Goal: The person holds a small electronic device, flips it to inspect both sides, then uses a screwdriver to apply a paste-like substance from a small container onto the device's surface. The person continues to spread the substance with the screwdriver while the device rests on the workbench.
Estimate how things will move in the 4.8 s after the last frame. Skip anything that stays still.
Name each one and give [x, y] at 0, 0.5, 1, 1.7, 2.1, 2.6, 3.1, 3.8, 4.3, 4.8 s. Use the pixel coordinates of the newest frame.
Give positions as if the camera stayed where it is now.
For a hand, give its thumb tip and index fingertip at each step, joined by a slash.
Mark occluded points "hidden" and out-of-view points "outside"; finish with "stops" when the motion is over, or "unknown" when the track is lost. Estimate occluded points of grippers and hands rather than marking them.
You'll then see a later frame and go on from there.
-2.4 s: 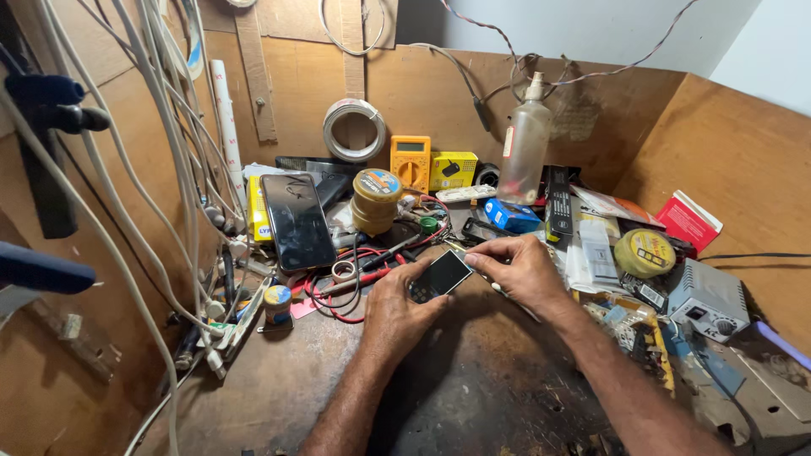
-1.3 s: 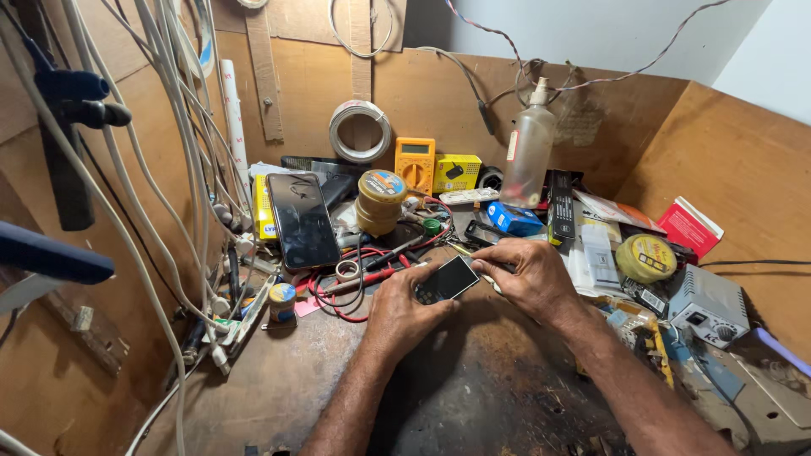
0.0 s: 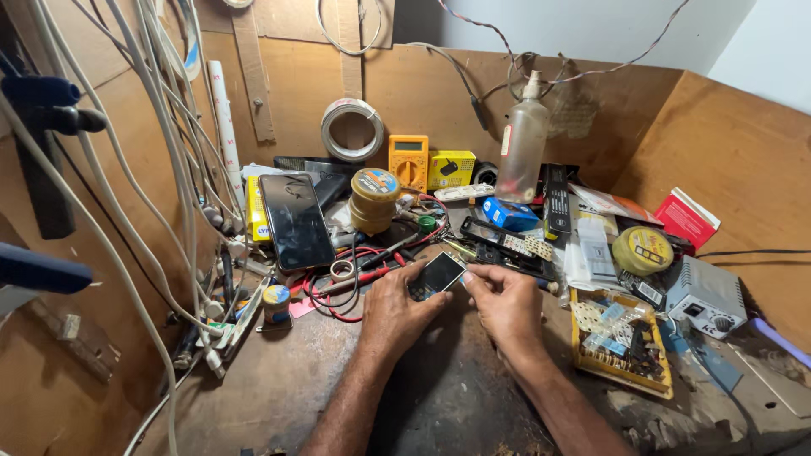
blue phone circuit board with screen: [437, 276] [438, 276] [439, 277] [441, 281] [443, 281] [445, 282] [444, 279] [426, 259] [431, 267] [426, 256]
thin gray prying card: [465, 276] [466, 276] [468, 278] [469, 252] [468, 255] [471, 256] [483, 246] hidden hidden hidden
left hand: [447, 298]/[422, 261] [449, 301]/[426, 260] [449, 302]/[429, 265] [452, 305]/[436, 261] [453, 306]/[440, 261] [452, 309]/[440, 263] [454, 301]/[437, 260] [424, 282]/[418, 244] [429, 283]/[423, 245] [422, 288]/[419, 240]
right hand: [466, 275]/[469, 267] [469, 273]/[477, 274] [470, 278]/[474, 276] [480, 255]/[480, 248] [478, 260]/[475, 259] [478, 261]/[476, 249] [495, 248]/[494, 244] [427, 268]/[444, 220] [437, 265]/[450, 231] [450, 294]/[443, 277]

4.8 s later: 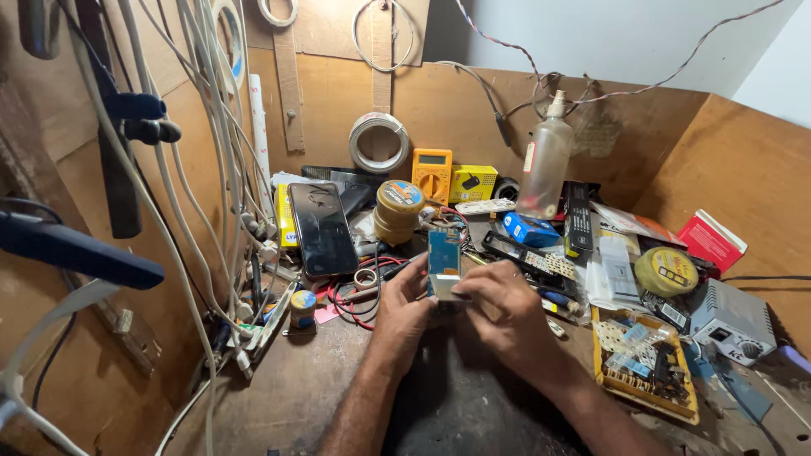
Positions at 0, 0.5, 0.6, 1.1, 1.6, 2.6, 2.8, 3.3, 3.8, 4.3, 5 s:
blue phone circuit board with screen: [445, 269] [443, 269] [443, 269] [443, 268] [445, 270] [459, 281] [462, 284] [463, 285] [461, 279] [465, 282] [452, 276]
left hand: [440, 300]/[438, 252] [424, 288]/[438, 246] [423, 284]/[438, 247] [429, 277]/[437, 247] [438, 279]/[441, 249] [443, 283]/[447, 258] [446, 289]/[451, 259] [448, 288]/[459, 263] [448, 290]/[453, 257] [449, 290]/[441, 255] [438, 279]/[455, 260]
right hand: [468, 307]/[463, 290] [459, 315]/[455, 301] [457, 318]/[455, 302] [457, 321]/[453, 305] [455, 327]/[453, 309] [479, 250]/[476, 239] [484, 254]/[480, 247] [484, 256]/[476, 246] [483, 254]/[479, 237] [482, 253]/[478, 237] [481, 293]/[475, 280]

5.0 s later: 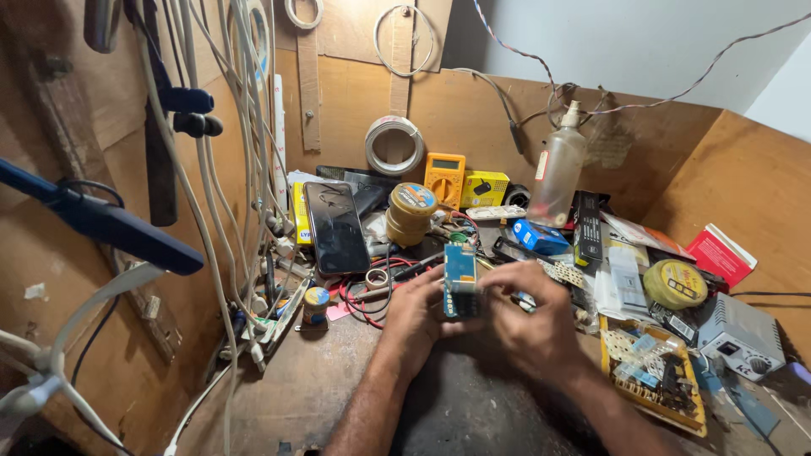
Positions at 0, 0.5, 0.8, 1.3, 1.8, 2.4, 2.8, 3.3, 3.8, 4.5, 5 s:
blue phone circuit board with screen: [460, 280] [464, 281] [484, 289] [494, 283] [493, 288] [493, 288] [493, 288] [494, 288] [496, 288] [497, 287] [490, 289]
left hand: [446, 283]/[463, 264] [456, 292]/[461, 262] [465, 295]/[472, 273] [473, 312]/[460, 272] [474, 315]/[465, 275] [473, 311]/[465, 274] [474, 314]/[461, 274] [471, 318]/[455, 278] [472, 318]/[457, 270] [471, 314]/[462, 266] [477, 318]/[464, 269]
right hand: [489, 298]/[483, 285] [508, 283]/[504, 265] [495, 267]/[489, 259] [516, 272]/[520, 259] [512, 278]/[521, 262] [514, 280]/[521, 267] [515, 281]/[517, 271] [513, 280]/[518, 268] [519, 278]/[523, 267] [520, 278]/[523, 270] [510, 279]/[513, 266]

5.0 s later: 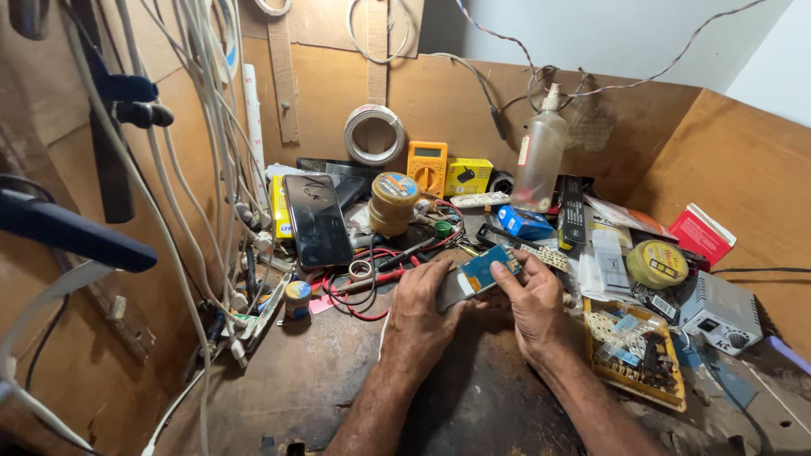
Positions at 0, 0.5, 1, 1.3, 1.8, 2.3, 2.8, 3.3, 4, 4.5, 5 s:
blue phone circuit board with screen: [476, 276] [475, 277] [474, 277] [467, 276] [447, 283] [446, 286] stops
left hand: [464, 305]/[450, 257] [462, 307]/[450, 262] [462, 306]/[449, 262] [458, 304]/[444, 264] [442, 304]/[422, 267] [440, 304]/[419, 260] [433, 307]/[421, 258] [439, 308]/[420, 264] [435, 315]/[420, 269] [435, 311]/[421, 268] [438, 307]/[422, 264]
right hand: [496, 266]/[499, 253] [496, 266]/[495, 255] [493, 266]/[493, 256] [505, 261]/[505, 253] [520, 267]/[527, 259] [517, 264]/[520, 257] [509, 267]/[512, 259] [523, 266]/[525, 257] [515, 276]/[519, 266] [506, 272]/[509, 264] [497, 273]/[501, 266]

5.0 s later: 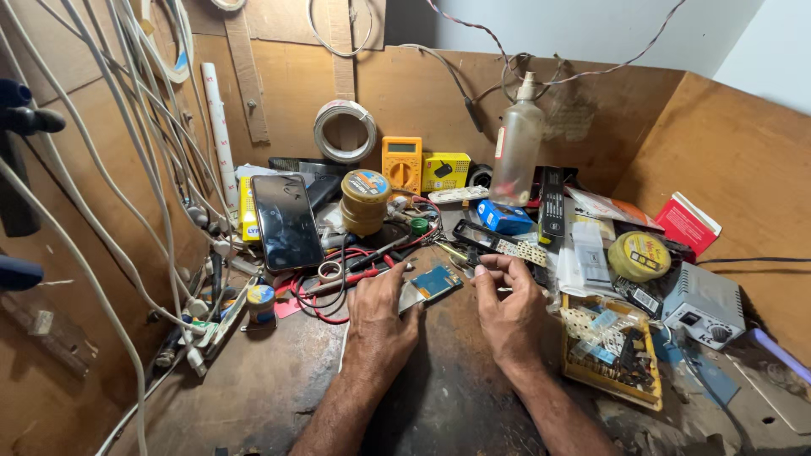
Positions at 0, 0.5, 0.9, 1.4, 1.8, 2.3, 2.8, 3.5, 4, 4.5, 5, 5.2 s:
small paste jar with blue lid: [261, 304] [261, 304] [261, 304] [261, 304] [261, 304] [272, 289] [283, 274] [287, 295] [351, 266] [437, 289] stops
left hand: [420, 306]/[402, 262] [423, 306]/[405, 258] [422, 307]/[405, 260] [422, 288]/[411, 254] [360, 287]/[369, 242] [281, 293]/[249, 252] [302, 280]/[273, 243] [301, 300]/[271, 268] [360, 281]/[335, 226] [428, 296]/[423, 245] [426, 310]/[427, 247] [427, 303]/[420, 241]
right hand: [480, 269]/[484, 262] [480, 269]/[484, 262] [481, 271]/[483, 263] [488, 266]/[491, 258] [484, 268]/[487, 259] [482, 268]/[486, 260] [483, 269]/[486, 260] [482, 269]/[484, 261] [480, 271]/[483, 264] [437, 292]/[440, 276] [444, 299]/[437, 278] [454, 308]/[446, 274]

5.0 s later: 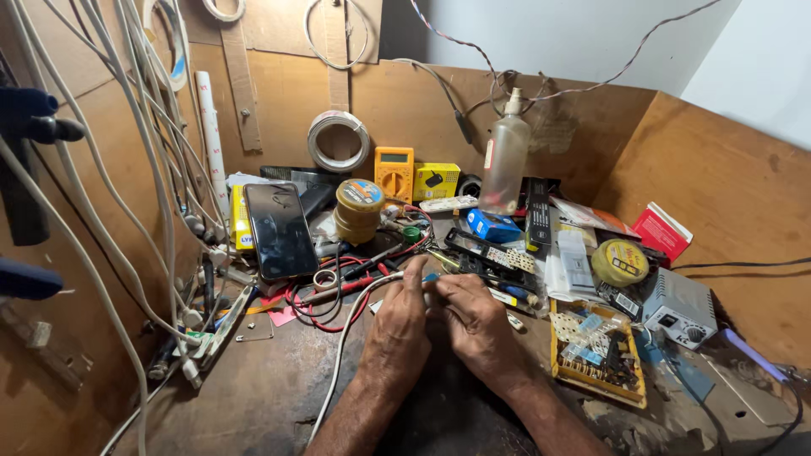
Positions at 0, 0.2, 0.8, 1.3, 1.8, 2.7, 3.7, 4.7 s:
small paste jar with blue lid: [430, 293] [433, 294] [437, 299] [442, 298] [440, 299] [433, 288] [432, 286] [400, 278]
blue-handled screwdriver: [513, 291] [513, 291] [513, 291] [513, 291] [513, 291] [514, 290] [529, 276] [466, 273]
left hand: [417, 318]/[418, 255] [418, 310]/[412, 249] [425, 309]/[419, 249] [426, 307]/[424, 252] [425, 304]/[422, 252] [437, 307]/[424, 261] [433, 305]/[423, 270] [402, 294]/[392, 259]
right hand: [436, 305]/[429, 285] [445, 315]/[437, 281] [446, 310]/[435, 283] [441, 307]/[450, 293] [443, 314]/[440, 286] [528, 295]/[534, 295] [550, 281]/[551, 273] [478, 288]/[462, 268]

